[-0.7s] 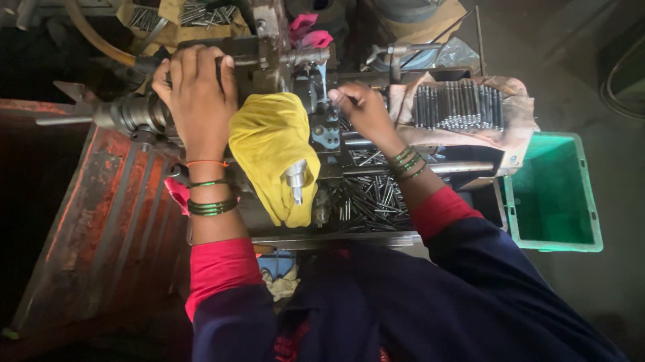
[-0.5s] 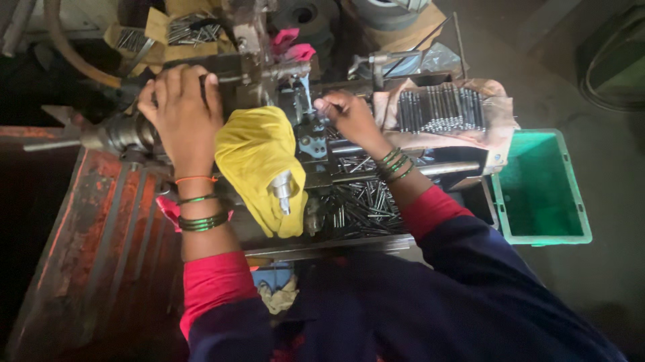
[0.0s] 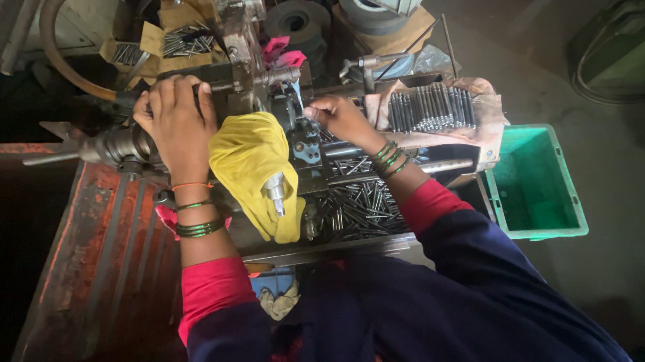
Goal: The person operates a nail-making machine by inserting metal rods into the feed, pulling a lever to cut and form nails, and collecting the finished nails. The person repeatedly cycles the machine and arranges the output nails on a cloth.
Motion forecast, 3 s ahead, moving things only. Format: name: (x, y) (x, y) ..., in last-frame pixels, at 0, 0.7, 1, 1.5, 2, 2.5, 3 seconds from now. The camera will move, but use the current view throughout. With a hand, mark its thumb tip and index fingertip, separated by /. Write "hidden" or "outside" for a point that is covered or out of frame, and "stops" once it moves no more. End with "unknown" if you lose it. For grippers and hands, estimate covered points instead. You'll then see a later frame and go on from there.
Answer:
small metal rod: (301, 117) (297, 116) (298, 117) (297, 119) (304, 119) (326, 109) (308, 115)
right hand: (305, 113)/(312, 116) (297, 113)/(302, 113) (300, 115)/(303, 113) (300, 118)/(304, 117) (310, 116)/(319, 122) (340, 93)/(332, 94) (322, 109)/(313, 108)

